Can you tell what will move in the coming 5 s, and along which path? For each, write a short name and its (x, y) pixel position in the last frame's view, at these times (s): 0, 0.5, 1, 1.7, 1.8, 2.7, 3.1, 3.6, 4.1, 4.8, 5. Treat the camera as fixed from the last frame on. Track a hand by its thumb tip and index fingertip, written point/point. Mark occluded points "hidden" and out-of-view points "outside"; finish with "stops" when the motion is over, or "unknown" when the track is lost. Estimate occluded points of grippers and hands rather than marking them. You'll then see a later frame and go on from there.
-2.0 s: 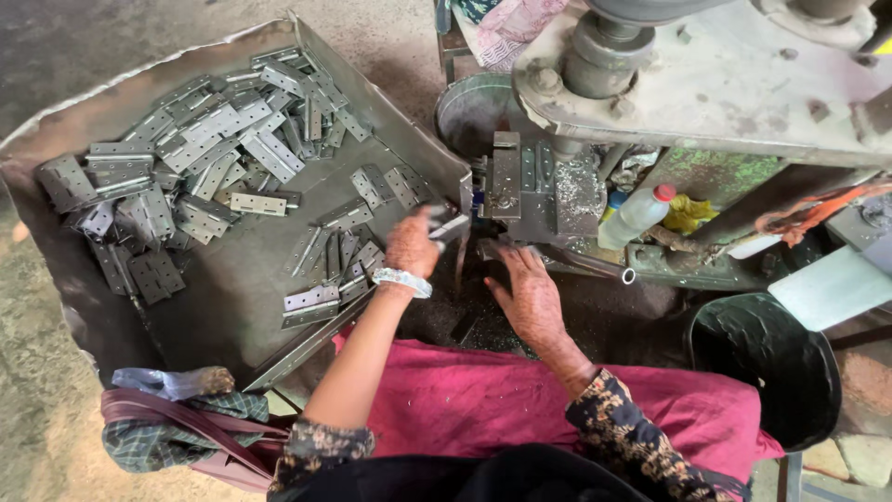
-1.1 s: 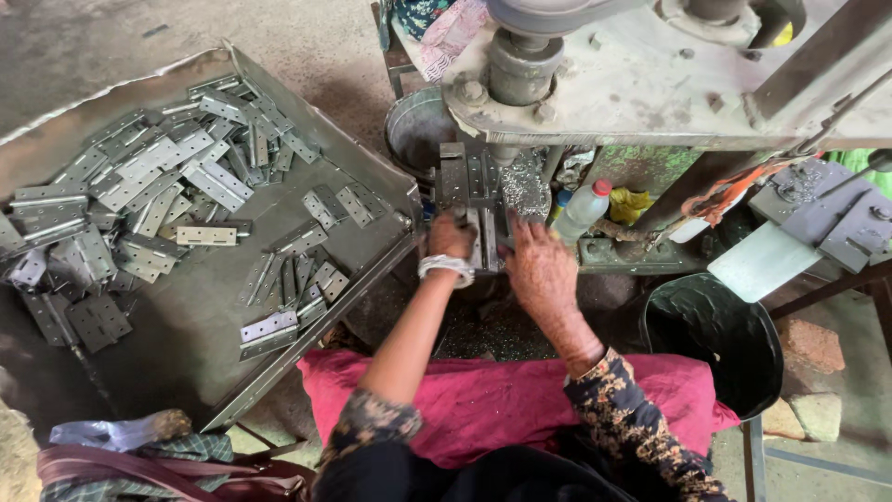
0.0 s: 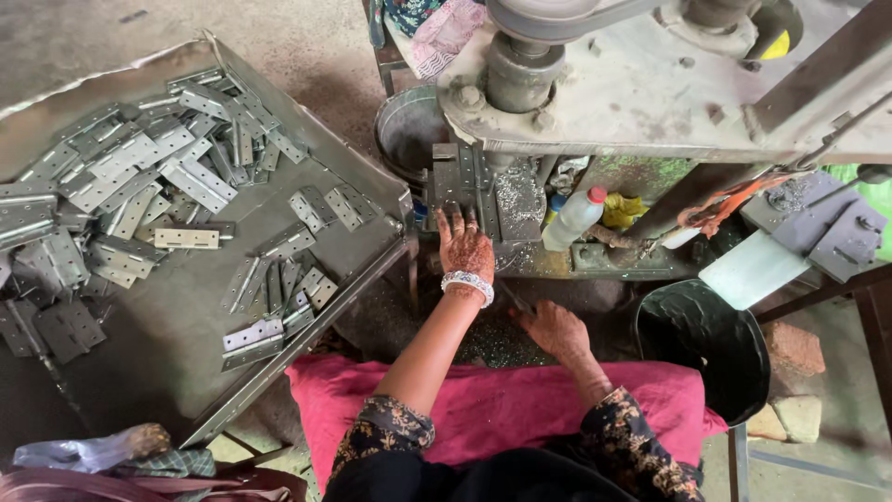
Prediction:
bent metal lever handle: (513, 298) (515, 314) (511, 313) (509, 320) (509, 316) (507, 281) (510, 312) (516, 305) (517, 299) (516, 313) (523, 292)
steel hinge: (472, 209) (474, 199) (468, 196) (467, 178) (463, 177) (470, 231) (472, 214) (470, 200) (474, 183) (472, 178) (476, 168)
left hand: (484, 245)/(475, 235) (486, 233)/(478, 224) (478, 231)/(474, 218) (477, 207)/(474, 191) (476, 205)/(474, 193) (479, 259)/(474, 260) (490, 233)/(475, 218) (485, 238)/(480, 231) (476, 211)/(473, 200) (480, 208)/(477, 197) (433, 251)/(428, 234)
right hand: (515, 324)/(520, 312) (520, 322)/(538, 323) (513, 322)/(527, 318) (510, 333)/(528, 332) (507, 336)/(526, 334) (511, 287)/(530, 268) (512, 327)/(531, 332) (515, 324)/(535, 326) (519, 325)/(540, 324) (518, 335)/(535, 331) (533, 299)/(552, 278)

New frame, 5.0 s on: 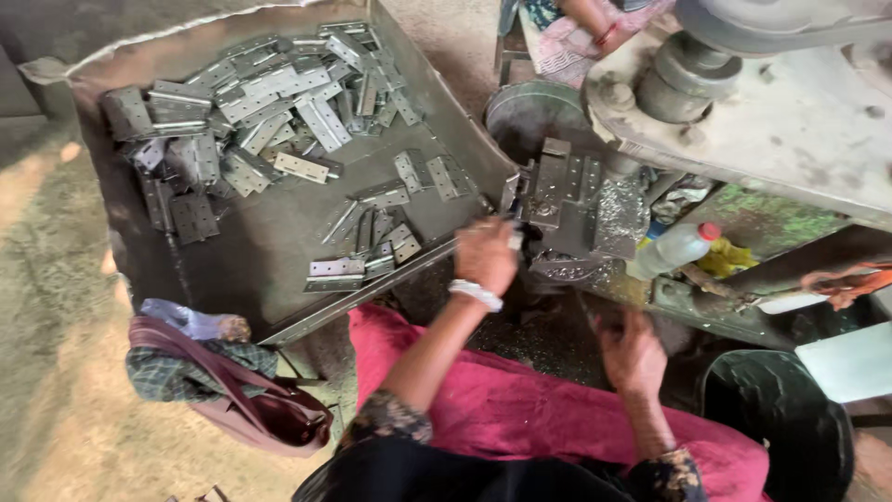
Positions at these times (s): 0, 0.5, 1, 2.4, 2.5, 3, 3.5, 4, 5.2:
bent metal lever handle: (585, 310) (579, 301) (570, 291) (570, 311) (567, 337) (567, 335) (572, 330) (597, 292) (567, 331)
steel hinge: (400, 244) (401, 235) (403, 235) (569, 205) (570, 203) (571, 194) (573, 183) (593, 207) (569, 204)
left hand: (507, 243)/(506, 226) (396, 251)/(404, 218) (398, 234)/(405, 223) (563, 234)/(559, 221) (566, 232)/(563, 218) (564, 225)/(565, 203) (565, 219)/(564, 205) (588, 226)/(586, 219) (568, 230)/(565, 212)
right hand: (594, 319)/(620, 304) (597, 307)/(609, 305) (562, 304)/(587, 283) (569, 340)/(591, 340) (571, 340)/(588, 339) (561, 350)/(574, 352) (566, 347)/(591, 340) (594, 306)/(617, 293) (562, 345)/(582, 350)

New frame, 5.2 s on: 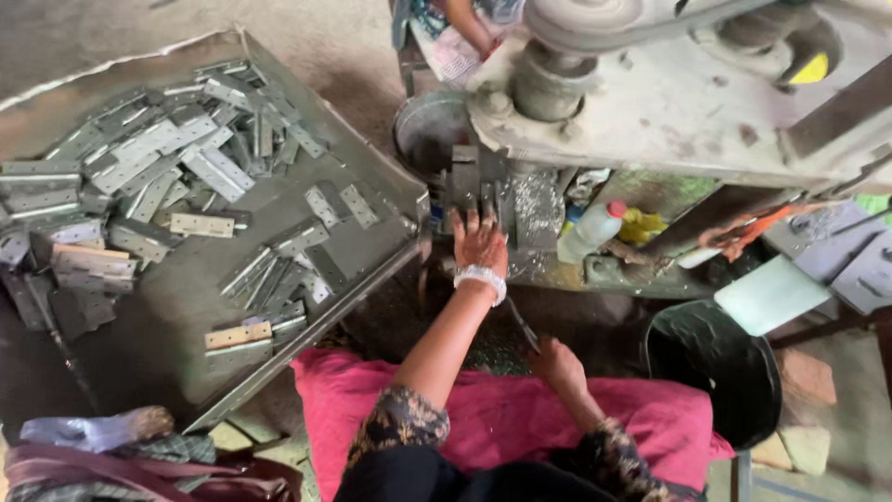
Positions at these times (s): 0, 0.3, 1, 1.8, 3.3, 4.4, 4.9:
bent metal lever handle: (523, 325) (527, 324) (524, 308) (525, 289) (516, 293) (521, 322) (519, 323)
steel hinge: (491, 206) (493, 194) (491, 183) (490, 181) (490, 181) hidden hidden
steel hinge: (326, 204) (326, 204) (326, 204) (326, 205) (483, 230) (486, 192) (486, 189)
left hand: (499, 230)/(493, 212) (496, 227)/(494, 204) (499, 220)/(493, 205) (323, 214)/(292, 194) (502, 250)/(485, 231) (493, 219)/(488, 201) (490, 221)/(485, 208)
right hand: (521, 340)/(541, 340) (528, 335)/(548, 329) (528, 330)/(550, 330) (542, 283)/(555, 273) (515, 314)/(534, 289) (522, 332)/(540, 331) (523, 337)/(539, 334)

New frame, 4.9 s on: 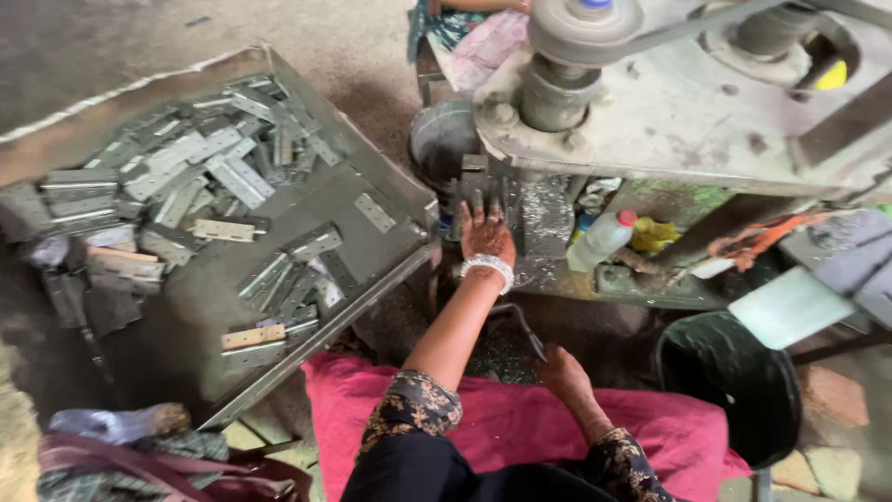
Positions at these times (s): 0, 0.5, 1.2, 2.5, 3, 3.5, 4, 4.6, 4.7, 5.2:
bent metal lever handle: (530, 333) (534, 323) (531, 305) (534, 324) (536, 331) (536, 316) (536, 312) stops
steel hinge: (496, 199) (496, 189) (499, 233) (502, 213) (499, 206) (501, 196) (501, 189) stops
steel hinge: (265, 276) (265, 276) (265, 276) (265, 276) (265, 276) (265, 276) (265, 276) (265, 276) (265, 276) (301, 257)
left hand: (501, 231)/(496, 218) (503, 218)/(498, 203) (518, 250)/(506, 234) (507, 242)/(502, 223) (501, 235)/(500, 220) (503, 225)/(500, 210) (505, 223)/(501, 215) (423, 255)/(420, 243) (327, 253)/(290, 245) (309, 249)/(298, 245)
right hand: (533, 347)/(550, 345) (534, 349)/(554, 341) (555, 325)/(558, 308) (540, 337)/(560, 336) (530, 345)/(544, 346) (537, 341)/(560, 339) (535, 340)/(555, 342) (551, 331)/(569, 312) (552, 324)/(568, 306) (546, 325)/(563, 311)

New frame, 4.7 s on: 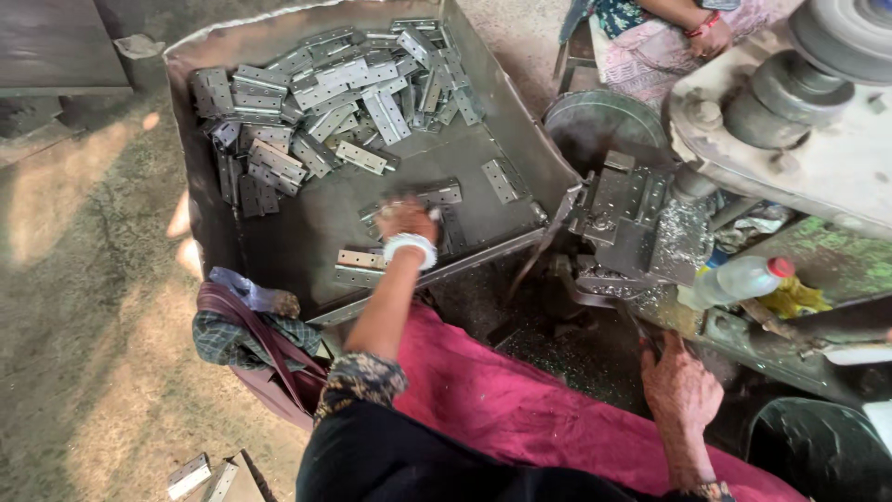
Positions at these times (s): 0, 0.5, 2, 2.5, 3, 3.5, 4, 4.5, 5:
bent metal lever handle: (634, 323) (634, 326) (624, 338) (618, 349) (626, 334) (620, 342) (634, 329) (629, 331) (615, 356)
steel hinge: (379, 216) (419, 205) (627, 228) (627, 225) (632, 211) (639, 195) (623, 249) (630, 238) (632, 229)
left hand: (440, 209)/(409, 191) (426, 200)/(416, 193) (620, 265)/(615, 250) (628, 259)/(623, 237) (626, 241)/(625, 224) (629, 231)/(630, 216) (620, 278)/(613, 252) (634, 260)/(624, 253) (637, 261)/(626, 243)
right hand: (644, 350)/(667, 339) (638, 349)/(660, 342) (615, 352)/(644, 339) (611, 369)/(636, 374) (615, 361)/(639, 367) (618, 364)/(642, 374) (650, 329)/(665, 323) (626, 344)/(659, 335) (615, 365)/(639, 365)

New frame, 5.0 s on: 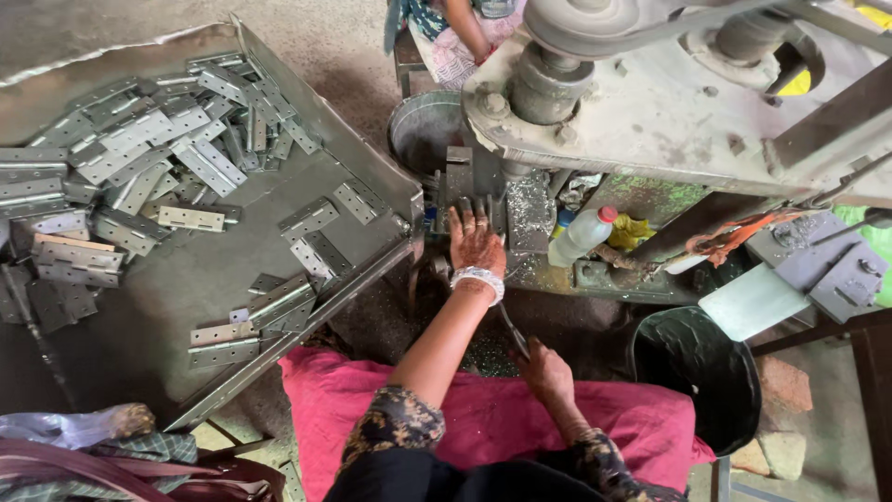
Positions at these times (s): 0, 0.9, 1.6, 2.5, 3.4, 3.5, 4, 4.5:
bent metal lever handle: (513, 330) (516, 321) (516, 330) (521, 305) (510, 308) (515, 303) (518, 315) (519, 306)
steel hinge: (485, 215) (484, 200) (488, 181) stops
steel hinge: (283, 301) (283, 301) (283, 301) (305, 300) (482, 236) (482, 227) (483, 218) (483, 214)
left hand: (500, 241)/(488, 227) (488, 228)/(482, 214) (493, 222)/(490, 208) (329, 307)/(315, 277) (494, 264)/(482, 253) (492, 257)/(485, 249) (497, 245)/(482, 236) (496, 242)/(484, 230)
right hand: (514, 339)/(535, 331) (520, 335)/(541, 334) (513, 340)/(533, 338) (524, 324)/(538, 308) (510, 325)/(530, 307) (510, 320)/(529, 300) (514, 337)/(537, 334) (513, 332)/(534, 329)

